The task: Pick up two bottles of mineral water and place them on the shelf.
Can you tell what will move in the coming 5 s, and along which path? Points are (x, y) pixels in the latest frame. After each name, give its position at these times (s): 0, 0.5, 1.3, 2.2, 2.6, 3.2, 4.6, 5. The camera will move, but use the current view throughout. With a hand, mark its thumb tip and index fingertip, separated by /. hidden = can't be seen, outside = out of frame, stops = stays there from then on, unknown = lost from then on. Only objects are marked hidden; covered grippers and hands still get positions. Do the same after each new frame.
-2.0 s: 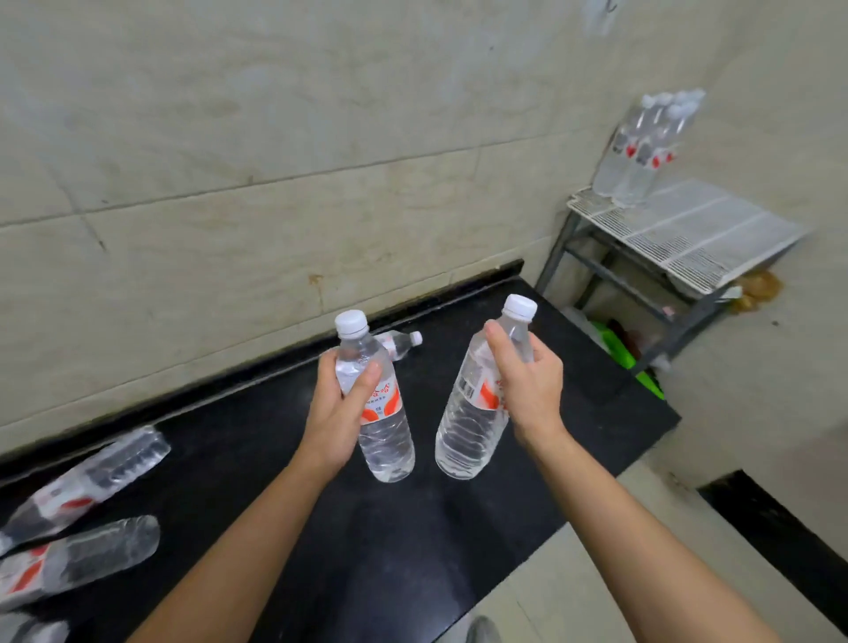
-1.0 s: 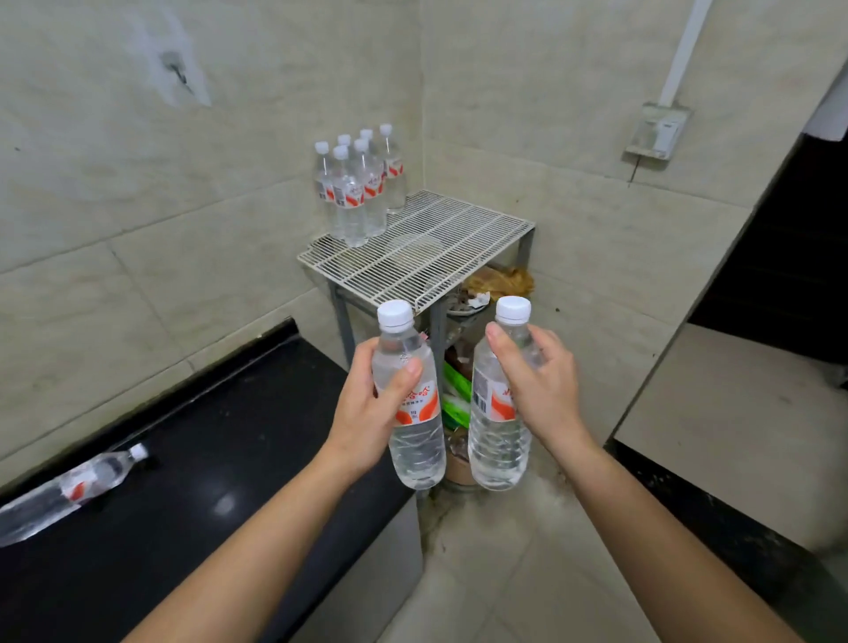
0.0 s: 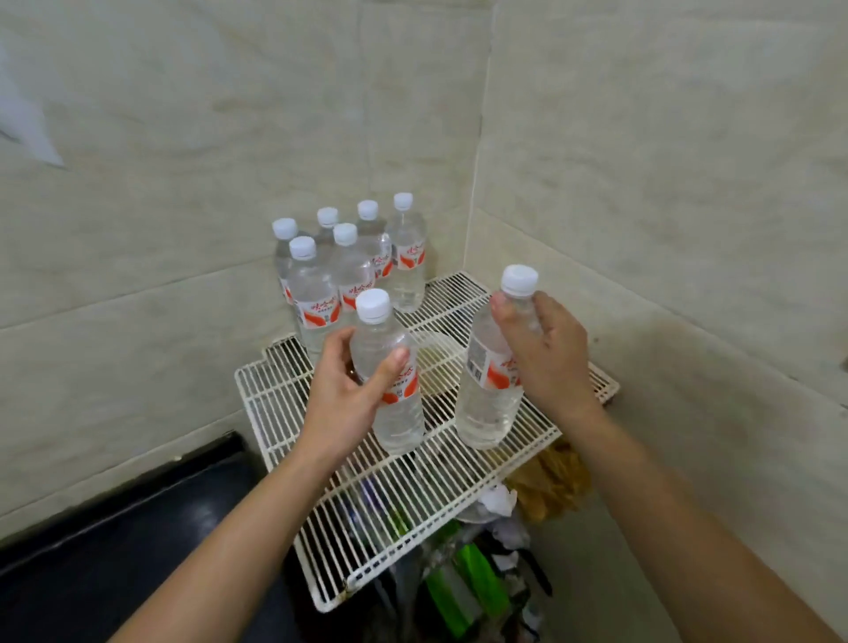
white-capped water bottle: (390, 375) (407, 306) (396, 302) (388, 286) (395, 276) stops
white-capped water bottle: (497, 361) (459, 291) (440, 282) (425, 272) stops
left hand: (403, 353)/(374, 323) (449, 257)/(407, 242) (415, 240)/(403, 217) (407, 228)/(390, 206) (249, 296)/(205, 265) outside outside outside
right hand: (503, 294)/(502, 321) (466, 230)/(470, 256) (437, 227)/(432, 221) (420, 221)/(419, 194) (324, 277)/(320, 225) outside outside outside

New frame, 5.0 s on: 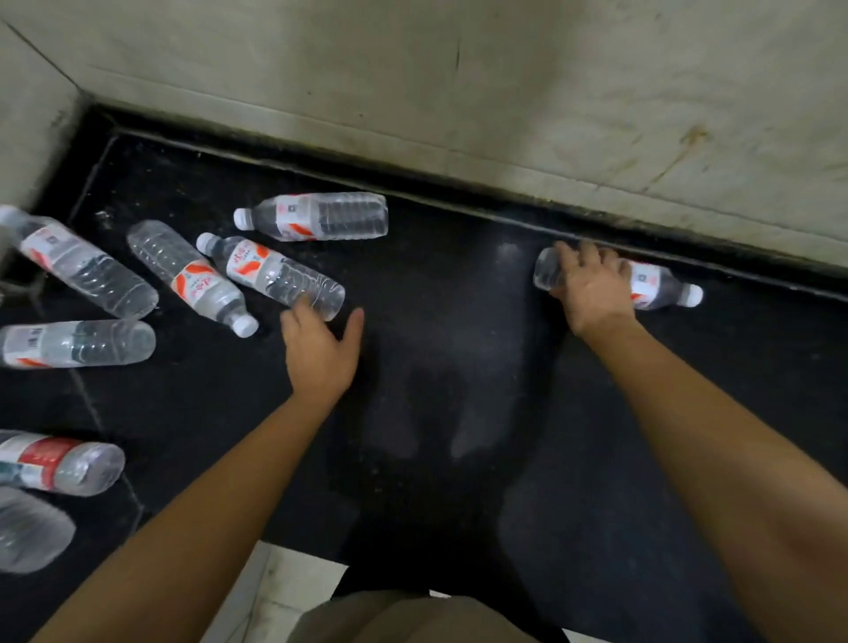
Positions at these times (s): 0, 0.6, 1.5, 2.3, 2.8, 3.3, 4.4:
white-capped water bottle: (272, 276) (302, 296) (345, 347) (758, 412) hidden hidden outside
white-capped water bottle: (616, 281) (471, 346) (422, 347) outside outside hidden outside
left hand: (359, 312)/(307, 296) (349, 324)/(291, 326) (363, 325)/(340, 325) (807, 416)/(765, 348) unknown
right hand: (566, 293)/(567, 245) (472, 420)/(441, 407) (388, 347)/(449, 316) outside unknown

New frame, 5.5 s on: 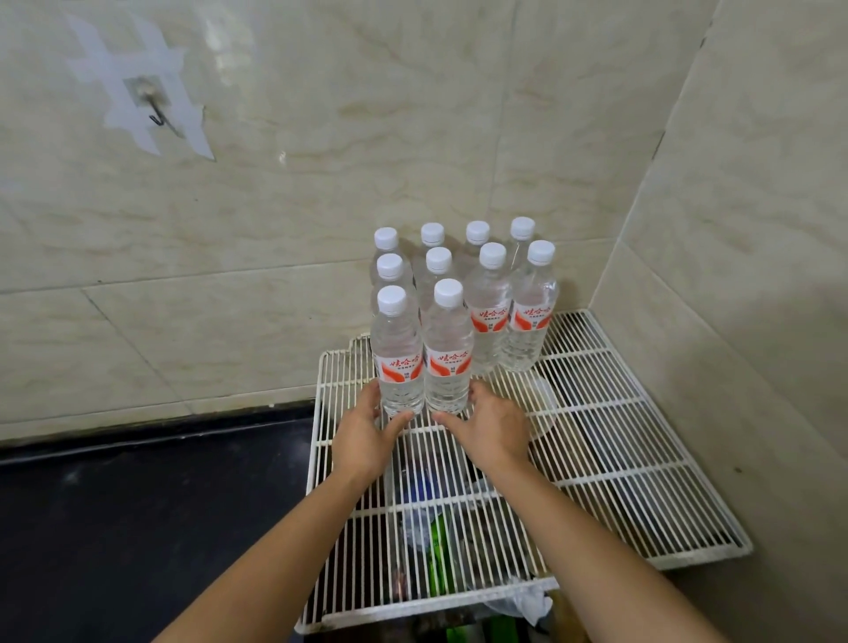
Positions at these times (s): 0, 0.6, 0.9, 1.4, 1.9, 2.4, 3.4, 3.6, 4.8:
white-capped water bottle: (399, 358) (389, 342) stops
left hand: (413, 412)/(387, 375) (268, 425)/(238, 394) (65, 568)/outside outside outside outside outside outside outside
right hand: (431, 409)/(466, 390) (380, 415)/(380, 376) (190, 506)/(175, 465) outside outside outside outside outside outside

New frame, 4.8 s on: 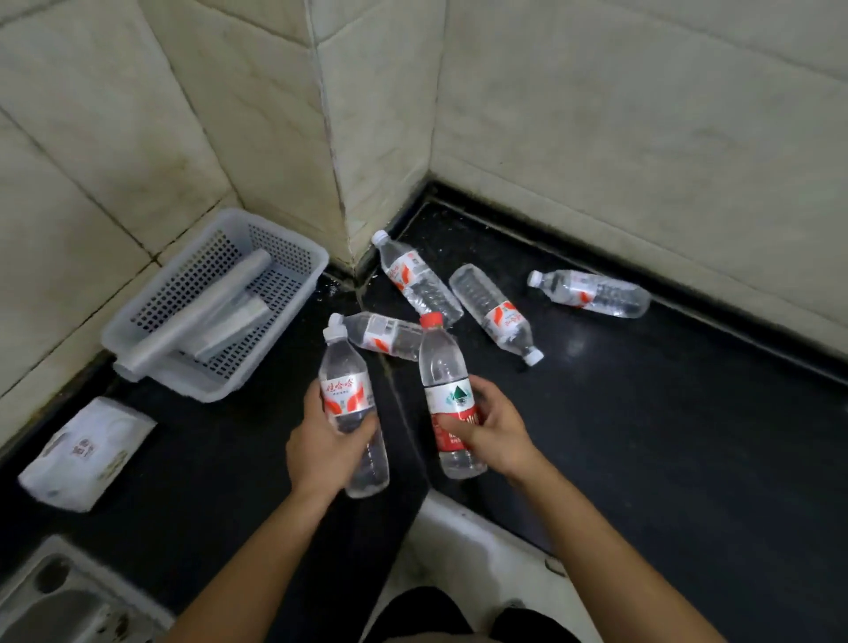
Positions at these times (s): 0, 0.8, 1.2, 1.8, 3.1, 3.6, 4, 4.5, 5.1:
white-capped water bottle: (351, 411) outside hidden hidden outside outside outside outside outside
red-capped water bottle: (449, 396) outside outside outside outside outside outside outside outside
left hand: (376, 416)/(335, 380) outside unknown
right hand: (442, 429)/(457, 388) outside unknown

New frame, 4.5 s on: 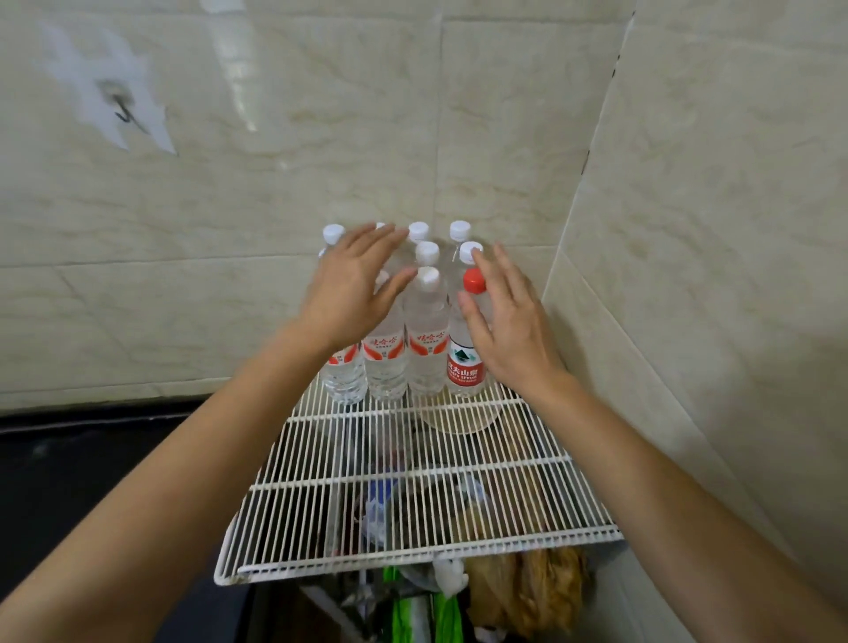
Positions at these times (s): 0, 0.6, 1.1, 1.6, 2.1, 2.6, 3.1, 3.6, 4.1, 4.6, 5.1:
left hand: (412, 272)/(399, 238) outside unknown
right hand: (465, 292)/(477, 251) (16, 495)/(32, 427) outside outside outside outside outside outside outside outside outside

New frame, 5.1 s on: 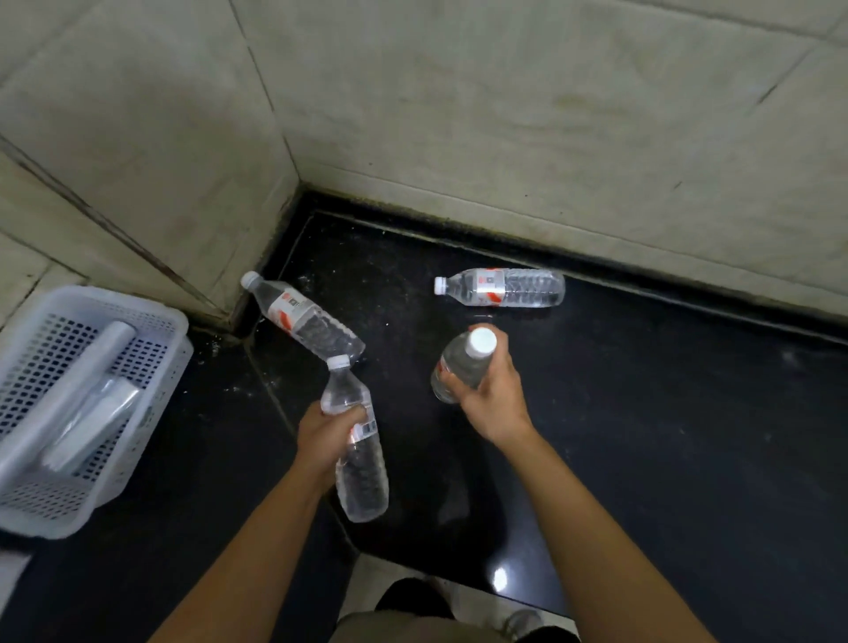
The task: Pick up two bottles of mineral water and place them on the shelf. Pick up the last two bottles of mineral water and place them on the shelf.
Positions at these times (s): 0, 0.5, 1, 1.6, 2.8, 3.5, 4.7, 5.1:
white-capped water bottle: (354, 439) (728, 524) outside outside outside outside hidden hidden
white-capped water bottle: (462, 366) outside outside hidden outside outside hidden hidden
left hand: (365, 417)/(359, 408) (812, 474)/(727, 437) outside unknown
right hand: (442, 374)/(471, 328) outside outside unknown

